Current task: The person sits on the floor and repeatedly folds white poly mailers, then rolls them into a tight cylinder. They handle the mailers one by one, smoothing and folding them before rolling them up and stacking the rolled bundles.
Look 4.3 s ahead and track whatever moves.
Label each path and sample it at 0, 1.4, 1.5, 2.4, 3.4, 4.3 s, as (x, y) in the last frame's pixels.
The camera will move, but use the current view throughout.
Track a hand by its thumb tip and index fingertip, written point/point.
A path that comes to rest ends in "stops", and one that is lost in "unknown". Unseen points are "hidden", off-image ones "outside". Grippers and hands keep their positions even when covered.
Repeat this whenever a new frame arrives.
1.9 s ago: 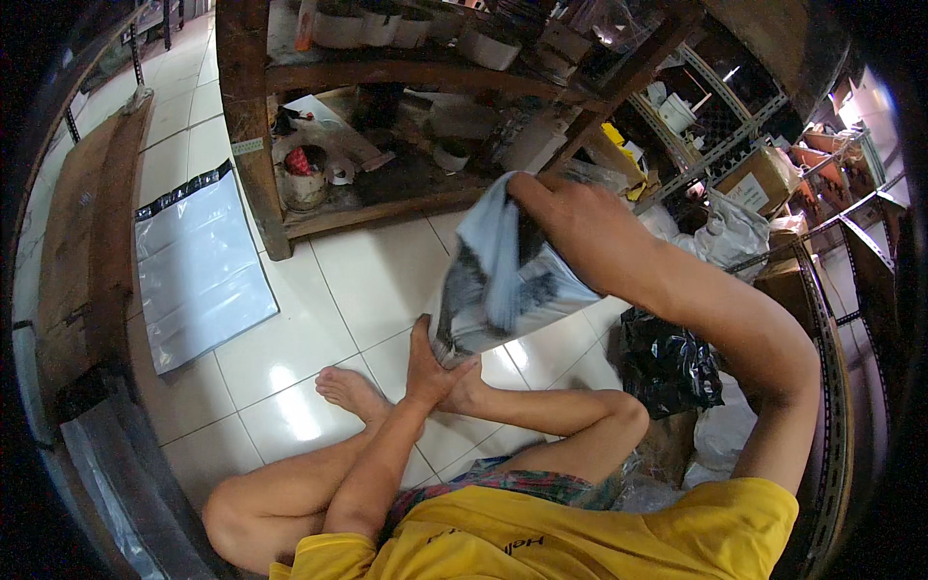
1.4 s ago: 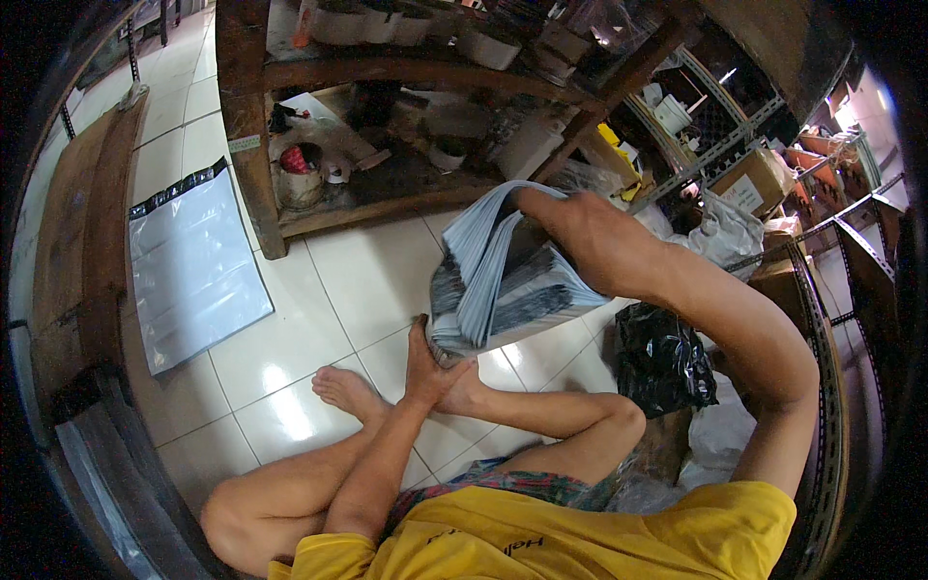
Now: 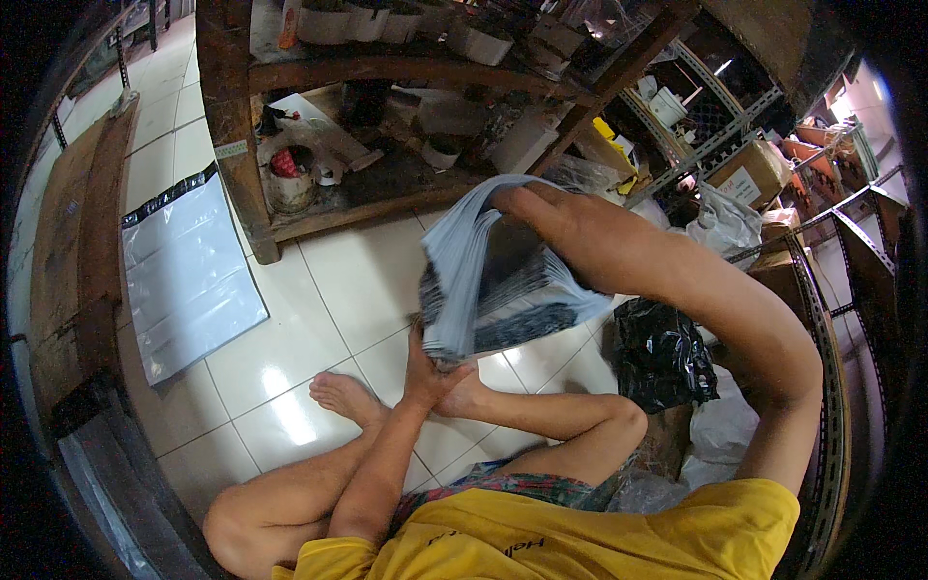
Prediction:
stack of white poly mailers: (496, 273) (527, 277) (523, 279) (512, 266) (514, 275) (496, 261)
left hand: (475, 370)/(429, 320) (478, 367)/(431, 314) (478, 366)/(431, 314) (473, 362)/(427, 315) (468, 364)/(430, 317) (429, 343)/(423, 318)
right hand: (550, 248)/(502, 207) (579, 235)/(565, 187) (575, 239)/(555, 196) (550, 223)/(524, 188) (533, 173)/(522, 153) (649, 241)/(655, 193)

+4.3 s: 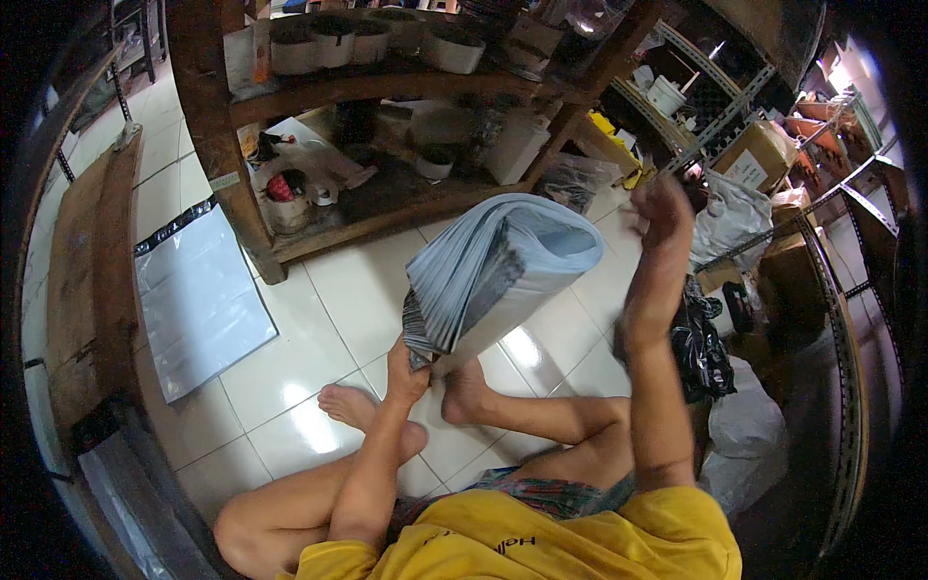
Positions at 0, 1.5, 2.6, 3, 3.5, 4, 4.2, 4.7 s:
stack of white poly mailers: (496, 270) (391, 326) (408, 342) (395, 343) (389, 340) (392, 342) stops
left hand: (434, 353)/(427, 329) (364, 250)/(360, 238) (357, 299)/(349, 295) (316, 357)/(283, 351) (330, 399)/(303, 399) (334, 401)/(300, 396) (336, 403)/(300, 397) (398, 357)/(370, 332)
right hand: (631, 242)/(641, 190) (432, 346)/(429, 337) (465, 388)/(447, 363) (469, 331)/(475, 309) (481, 310)/(487, 300) (471, 332)/(485, 302) (464, 345)/(483, 314) (468, 347)/(485, 316)

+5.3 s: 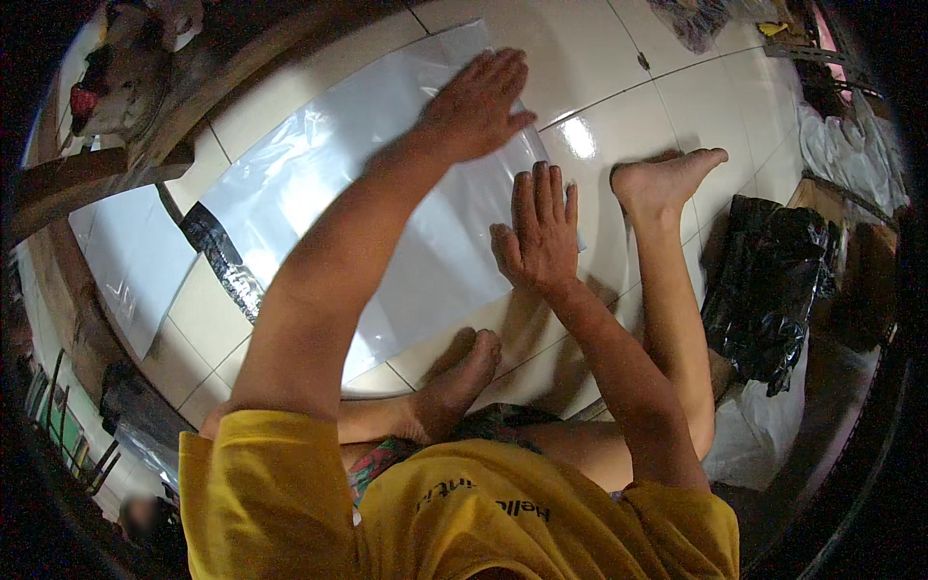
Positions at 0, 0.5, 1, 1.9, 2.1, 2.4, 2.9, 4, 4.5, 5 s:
left hand: (530, 113)/(521, 65) (515, 76)/(506, 27) (535, 120)/(524, 69) (381, 292)/(340, 258) (375, 291)/(333, 258) (378, 295)/(336, 264) (407, 131)/(357, 95) (436, 315)/(432, 299) (402, 328)/(395, 307) (381, 321)/(378, 310)
right hand: (499, 227)/(524, 175) (511, 235)/(535, 186) (517, 237)/(536, 187) (526, 227)/(542, 182) (517, 194)/(530, 146) (436, 108)/(437, 52) (432, 122)/(423, 63) (491, 282)/(473, 269) (498, 274)/(481, 260) (505, 246)/(487, 225)

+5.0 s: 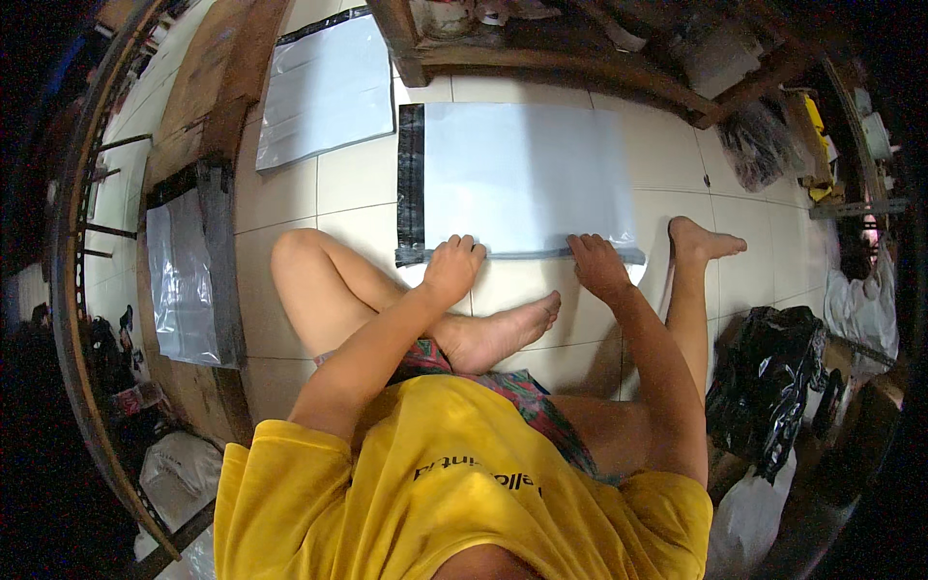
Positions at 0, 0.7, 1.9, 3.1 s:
stack of white poly mailers: (518, 186) (520, 186) (522, 213) (515, 192)
left hand: (474, 263)/(476, 255) (413, 244)/(408, 238) (417, 208)/(405, 203) (483, 193)/(473, 165)
right hand: (582, 260)/(576, 241) (626, 254)/(626, 250) (618, 258)/(638, 245) (555, 222)/(561, 201)

